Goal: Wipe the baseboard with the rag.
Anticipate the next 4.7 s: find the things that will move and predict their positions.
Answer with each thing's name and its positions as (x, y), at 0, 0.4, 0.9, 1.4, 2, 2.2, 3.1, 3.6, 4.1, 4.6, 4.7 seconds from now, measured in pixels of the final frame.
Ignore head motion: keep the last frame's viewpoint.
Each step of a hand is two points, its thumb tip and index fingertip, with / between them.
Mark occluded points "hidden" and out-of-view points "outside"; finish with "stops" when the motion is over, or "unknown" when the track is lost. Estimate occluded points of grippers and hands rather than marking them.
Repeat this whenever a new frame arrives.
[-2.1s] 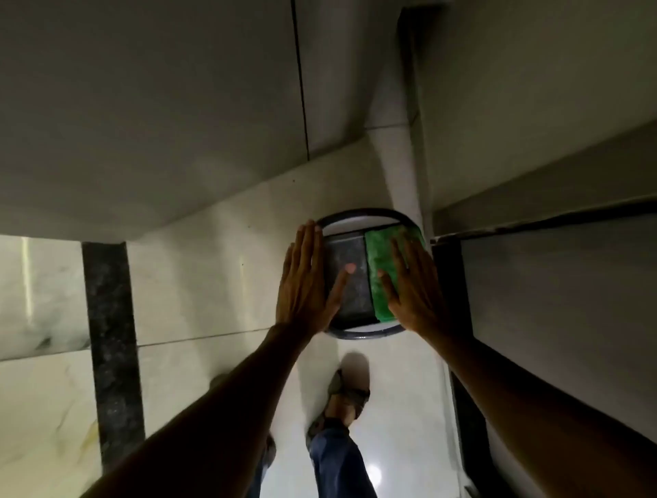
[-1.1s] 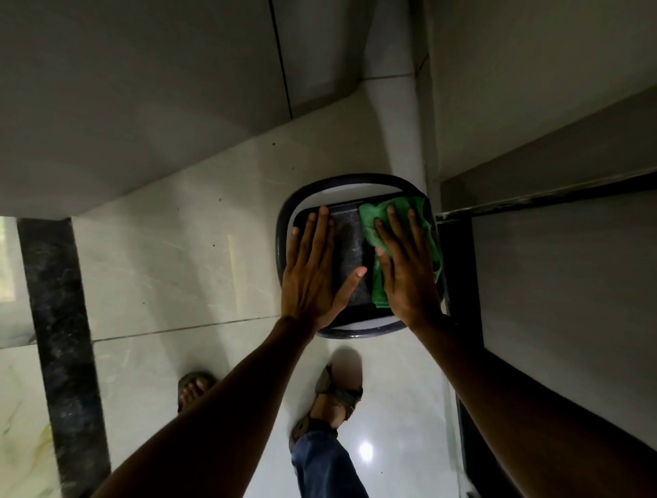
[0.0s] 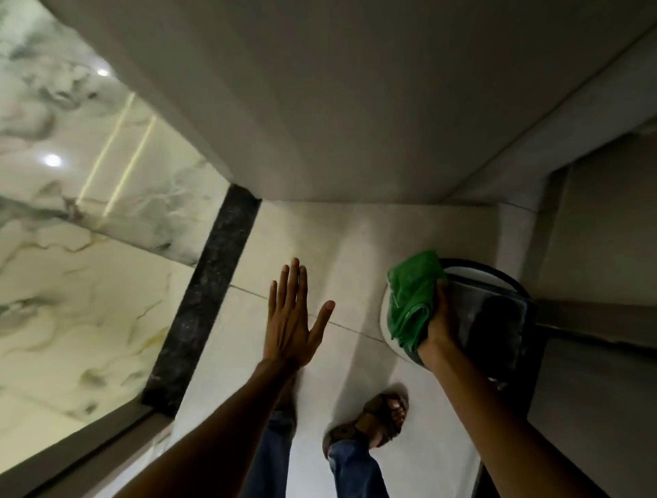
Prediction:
green rag: (413, 302) (259, 288) (159, 335) (168, 337) (163, 344) (169, 340) (197, 269) (216, 225) (219, 238) (181, 291) (175, 304)
left hand: (328, 302)/(299, 266) (182, 345)/(151, 326) (149, 394)/(120, 391) (179, 374)/(148, 375) (188, 372)/(153, 376) (187, 373)/(155, 375) (191, 372)/(161, 371) (184, 368)/(162, 372) (185, 370)/(159, 373) stops
right hand: (437, 280)/(414, 281) (285, 259)/(284, 257) (180, 302)/(172, 307) (179, 332)/(172, 319) (179, 357)/(161, 348) (186, 353)/(169, 345) (207, 275)/(198, 259) (220, 228)/(216, 210) (223, 243)/(224, 225) (196, 299)/(185, 282) (190, 313)/(177, 298)

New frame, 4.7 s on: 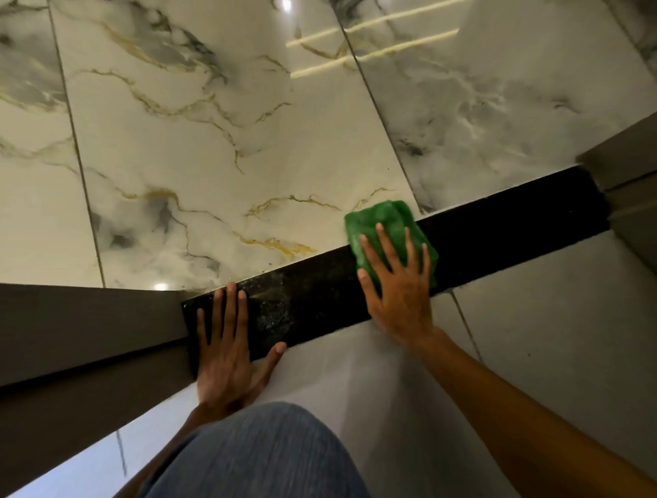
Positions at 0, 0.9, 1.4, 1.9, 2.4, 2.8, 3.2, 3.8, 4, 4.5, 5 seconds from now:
green rag: (390, 244) (290, 292) (351, 295) (437, 266) (509, 223) (577, 201) (554, 217) (450, 234) (417, 242) (382, 270) (430, 259)
left hand: (280, 338)/(239, 292) (273, 335)/(228, 295) (305, 329)/(263, 278) (343, 318)/(318, 268) (342, 318)/(317, 268) stops
right hand: (364, 269)/(371, 232) (288, 329)/(267, 301) (343, 329)/(332, 297) (417, 290)/(419, 256) (484, 243)/(494, 212) (549, 202)/(571, 185) (517, 225)/(540, 202) (423, 255)/(435, 220) (396, 270)/(401, 233) (367, 301)/(365, 265) (415, 288)/(415, 253)

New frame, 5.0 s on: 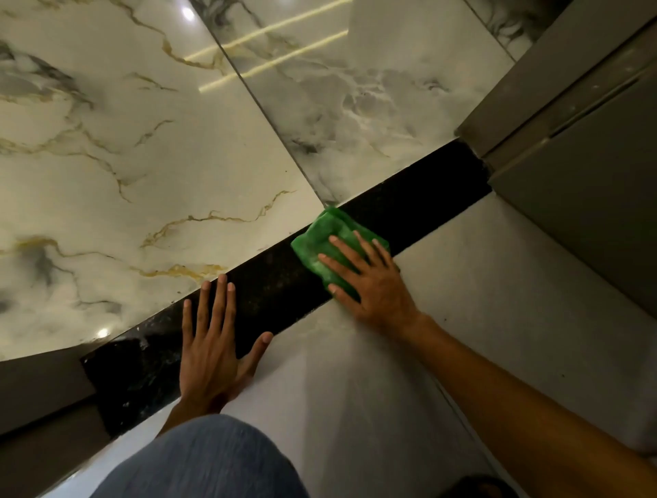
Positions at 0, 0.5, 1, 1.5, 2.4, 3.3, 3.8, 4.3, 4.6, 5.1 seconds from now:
green rag: (341, 252) (456, 178) (445, 188) (339, 233) (196, 302) (175, 305) (191, 318) (219, 318) (263, 281) (405, 188)
left hand: (266, 328)/(227, 284) (265, 329)/(227, 283) (268, 328)/(228, 282) (235, 344)/(188, 302) (202, 372)/(115, 342) (203, 372)/(110, 342) (204, 377)/(116, 348) (208, 382)/(118, 346) (205, 380)/(117, 344) (200, 378)/(116, 343)
right hand: (333, 282)/(325, 249) (434, 188)/(446, 163) (417, 199)/(432, 177) (319, 259)/(323, 222) (206, 340)/(175, 315) (181, 344)/(139, 324) (190, 357)/(161, 340) (218, 352)/(188, 335) (255, 311)/(238, 281) (393, 199)/(392, 172)

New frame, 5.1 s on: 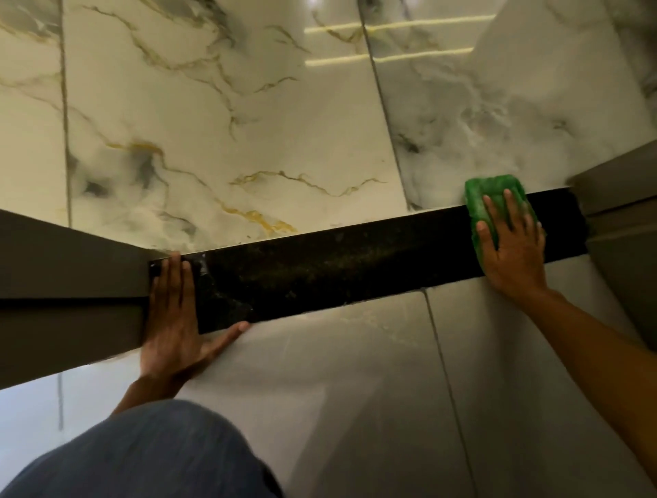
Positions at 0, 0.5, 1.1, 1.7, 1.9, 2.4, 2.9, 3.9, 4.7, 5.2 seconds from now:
green rag: (500, 218) (550, 219) (420, 219) (278, 239) (256, 241) (238, 243) (238, 251) (235, 258) (249, 281) (203, 262)
left hand: (244, 321)/(183, 260) (236, 318)/(183, 267) (245, 322)/(184, 266) (239, 324)/(184, 274) (239, 325)/(182, 275) (237, 324)/(180, 278) (229, 329)/(176, 289) (236, 336)/(180, 290) (233, 345)/(176, 302) (233, 364)/(187, 320)
right hand: (483, 223)/(490, 197) (532, 216)/(549, 199) (399, 233)/(402, 203) (262, 271)/(249, 238) (243, 274)/(225, 242) (220, 278)/(200, 245) (226, 289)/(201, 265) (228, 293)/(202, 268) (242, 315)/(218, 288) (200, 300)/(166, 280)

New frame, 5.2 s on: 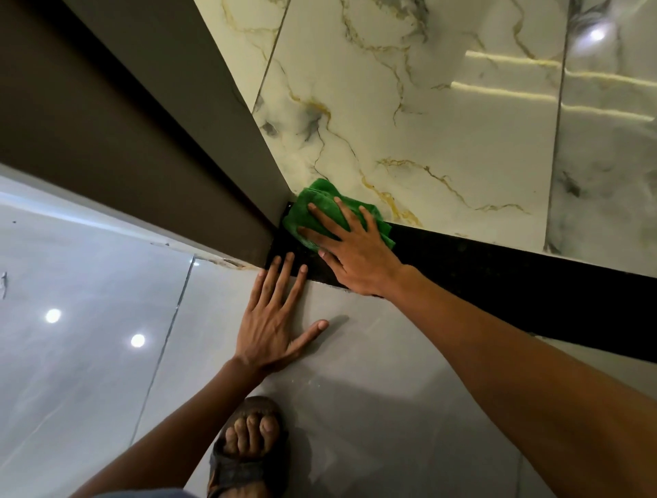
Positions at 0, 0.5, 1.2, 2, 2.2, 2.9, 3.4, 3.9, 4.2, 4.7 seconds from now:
green rag: (335, 219) (355, 249) (351, 248) (543, 268) (614, 284) outside outside (545, 281) (478, 260) (398, 244)
left hand: (323, 317)/(299, 262) (322, 317)/(298, 262) (322, 316)/(298, 263) (330, 306)/(309, 254) stops
right hand: (318, 250)/(299, 222) (333, 277)/(326, 243) (332, 277)/(324, 242) (516, 275)/(525, 243) (585, 285)/(600, 257) outside (637, 310)/outside (507, 281)/(531, 254) (447, 269)/(463, 237) (375, 265)/(374, 230)

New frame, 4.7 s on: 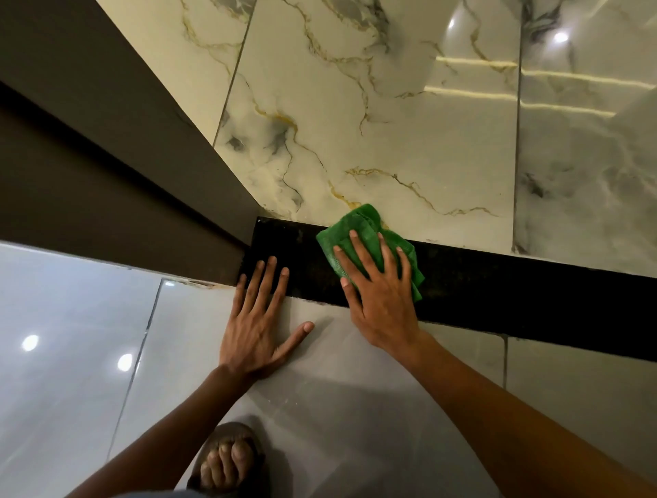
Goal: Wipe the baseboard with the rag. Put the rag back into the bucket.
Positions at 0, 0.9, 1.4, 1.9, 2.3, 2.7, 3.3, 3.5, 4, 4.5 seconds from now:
green rag: (369, 254) (351, 271) (374, 287) (562, 368) outside hidden hidden hidden hidden hidden
left hand: (307, 319)/(282, 266) (306, 320)/(282, 267) (305, 323)/(283, 268) (355, 327)/(330, 259) outside/(641, 256) unknown
right hand: (347, 276)/(344, 241) (339, 302)/(324, 272) (368, 313)/(350, 294) (574, 377)/(559, 359) outside unknown

